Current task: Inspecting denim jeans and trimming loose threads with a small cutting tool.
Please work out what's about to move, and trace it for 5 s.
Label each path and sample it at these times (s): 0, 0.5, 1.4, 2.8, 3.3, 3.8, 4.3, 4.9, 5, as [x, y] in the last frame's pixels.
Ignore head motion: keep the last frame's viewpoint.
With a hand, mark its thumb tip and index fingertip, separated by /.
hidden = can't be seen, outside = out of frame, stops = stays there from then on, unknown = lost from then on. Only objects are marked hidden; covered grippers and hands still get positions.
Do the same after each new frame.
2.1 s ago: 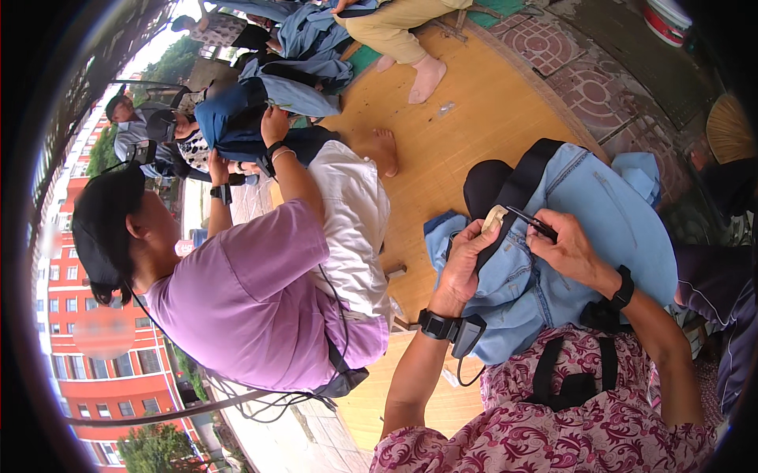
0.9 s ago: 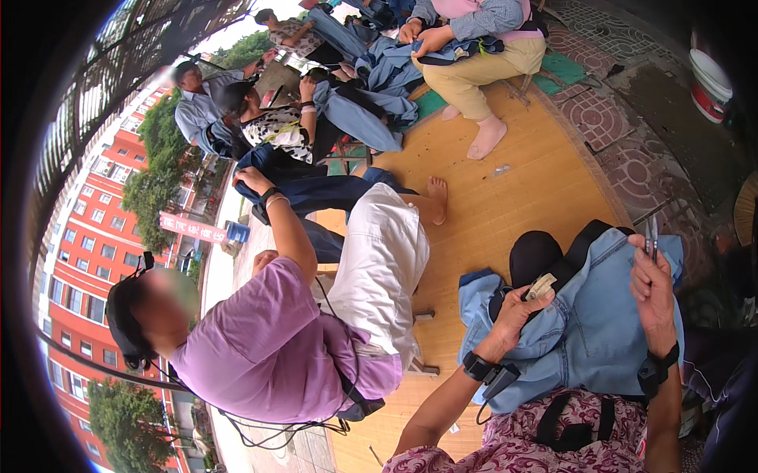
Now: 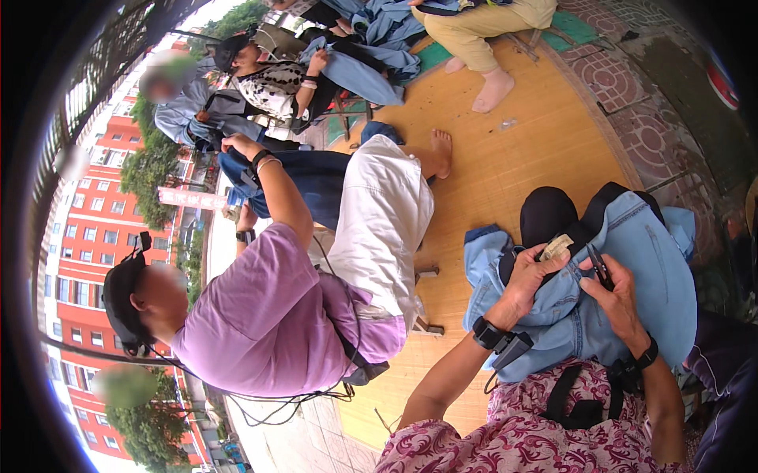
inside-out blue denim jeans: [583, 302] [582, 300] [577, 302] [590, 301] [579, 293] [579, 290] [592, 277] stops
black thread snips: [599, 267] [599, 255] [596, 263] [609, 256] [596, 261] [597, 257] [568, 271] [575, 261] [570, 269]
left hand: [567, 251]/[568, 246] [575, 251]/[574, 248] [569, 254]/[570, 249] [529, 239]/[535, 233] [526, 208]/[516, 196] [547, 247]/[541, 215] stops
right hand: [586, 277]/[586, 272] [585, 264]/[592, 273] [580, 275]/[587, 278] [592, 269]/[589, 274] [584, 270]/[582, 273] [585, 263]/[582, 269] [566, 278]/[570, 278] stops

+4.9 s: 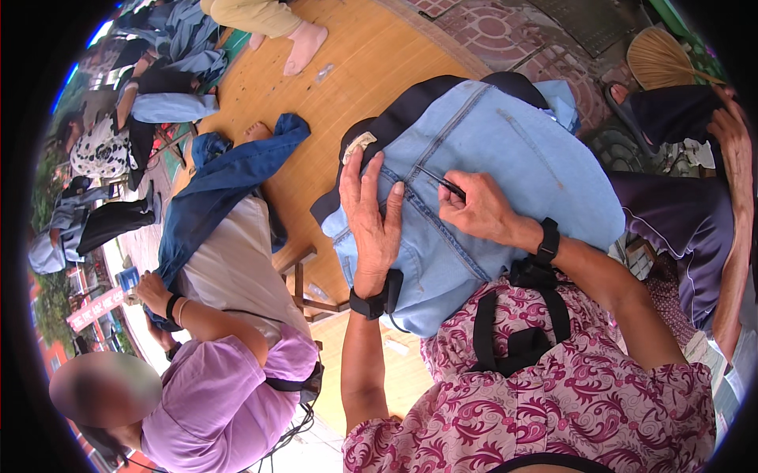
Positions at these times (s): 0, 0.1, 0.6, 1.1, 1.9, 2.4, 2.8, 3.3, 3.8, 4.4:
black thread snips: [443, 182] [440, 193] [427, 198] [437, 195] [430, 197] [504, 133] [545, 115] [450, 167] [550, 98] [524, 26]
left hand: [402, 182]/[381, 155] [402, 182]/[381, 155] [383, 177]/[379, 155] [414, 216]/[394, 176] [416, 227]/[384, 189] [413, 228]/[377, 194] [415, 226]/[379, 192] [415, 228]/[380, 196] [398, 233]/[363, 208] [354, 268]/[348, 264]
right hand: [444, 199]/[450, 195] [442, 201]/[449, 197] [433, 208]/[437, 200] [438, 202]/[441, 195] [437, 205]/[442, 199] [487, 131]/[487, 143] [538, 91]/[511, 113] [442, 163]/[429, 173] [537, 97]/[517, 95] [508, 24]/[518, 30]

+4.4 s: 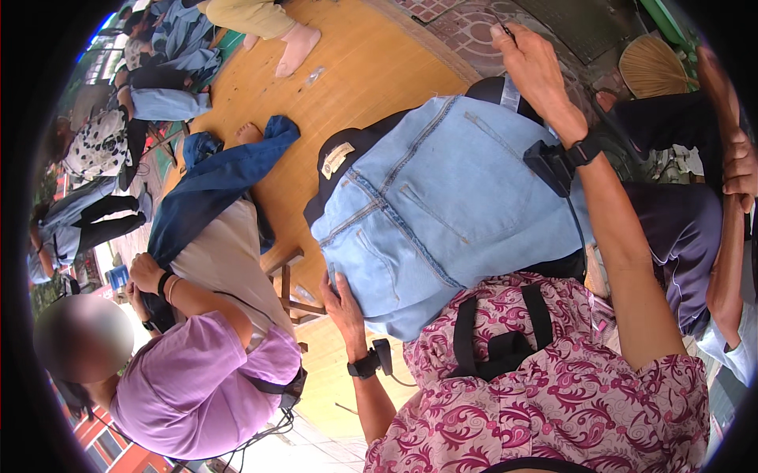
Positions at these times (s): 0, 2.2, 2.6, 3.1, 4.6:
inside-out blue denim jeans: [444, 207] [405, 224] [412, 161] [429, 177] [388, 426]
black thread snips: [507, 32] [547, 141] [555, 72] [605, 210] hidden
left hand: [336, 273]/[331, 269] [289, 297]/[300, 291] [255, 182]/[267, 176] [346, 300]/[337, 290] unknown
right hand: [490, 30]/[501, 36] [545, 142]/[548, 128] [539, 69]/[551, 68] [584, 209]/[584, 187] unknown

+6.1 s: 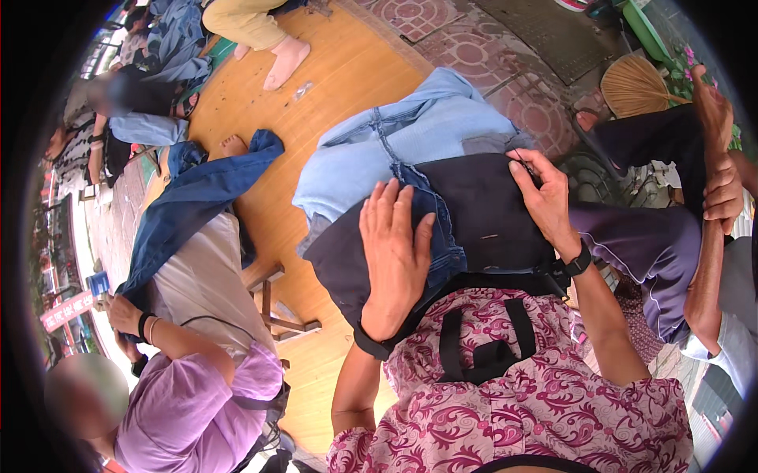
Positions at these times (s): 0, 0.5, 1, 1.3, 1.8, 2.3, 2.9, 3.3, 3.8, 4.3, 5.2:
inside-out blue denim jeans: [426, 189] [427, 186] [419, 189] [422, 185] [421, 187] [425, 187] [419, 190] [419, 200] stops
black thread snips: [529, 169] [517, 173] [520, 174] [538, 171] [510, 168] [568, 141] [499, 194] [461, 220] [453, 187] [436, 186] [506, 188]
left hand: [420, 217]/[403, 191] [457, 150]/[452, 149] [470, 162]/[466, 152] [480, 183]/[487, 170] [478, 184]/[484, 171] [485, 184]/[492, 171] [361, 182]/[353, 180] [367, 280]/[351, 270] [394, 308]/[378, 269] [341, 260]/[364, 256] [336, 244]/[354, 236]
right hand: [515, 164]/[514, 153] [502, 169]/[503, 158] [505, 169]/[504, 163] [524, 166]/[524, 153] [502, 168]/[501, 152] [557, 142]/[557, 134] [489, 193]/[489, 180] [451, 223]/[453, 211] [442, 207]/[447, 212] [423, 203]/[414, 207] [491, 199]/[484, 198]

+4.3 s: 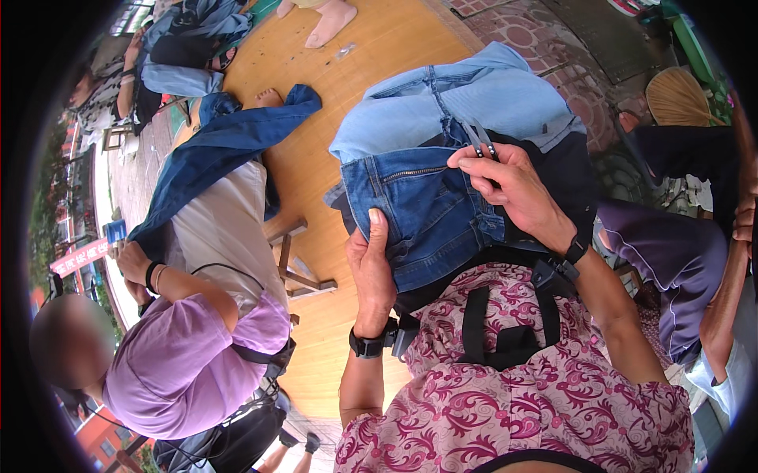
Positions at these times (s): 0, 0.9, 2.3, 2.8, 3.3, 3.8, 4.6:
inside-out blue denim jeans: [456, 166] [459, 168] [469, 168] [469, 164] stops
black thread snips: [482, 147] [551, 161] [552, 202] [509, 228] [510, 220] [514, 217] [517, 213]
left hand: [372, 211]/[397, 211] [368, 195]/[388, 191] [480, 225]/[481, 215] [460, 220]/[463, 205] [467, 220]/[465, 200] [460, 213]/[463, 196] [463, 210]/[465, 196]
right hand: [466, 161]/[456, 165] [535, 170]/[528, 168] [542, 203]/[537, 198] [511, 245]/[521, 214] [506, 235]/[519, 207] [509, 233]/[520, 205] [514, 225]/[521, 205]

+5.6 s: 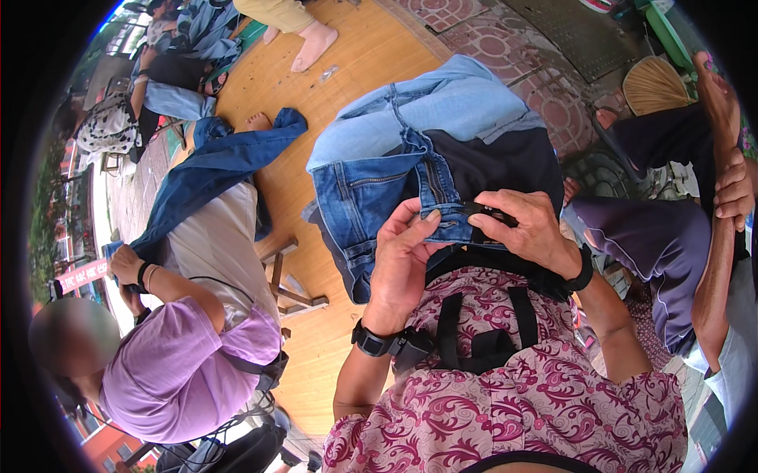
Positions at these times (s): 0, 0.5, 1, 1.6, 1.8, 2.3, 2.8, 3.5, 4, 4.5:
left hand: [435, 214]/[431, 199] [430, 216]/[432, 201] [427, 221]/[429, 198] [429, 221]/[432, 199] [429, 220]/[432, 197] [425, 222]/[429, 199] [423, 220]/[427, 198] [426, 220]/[430, 198] [427, 222]/[431, 201] [440, 234]/[434, 202]

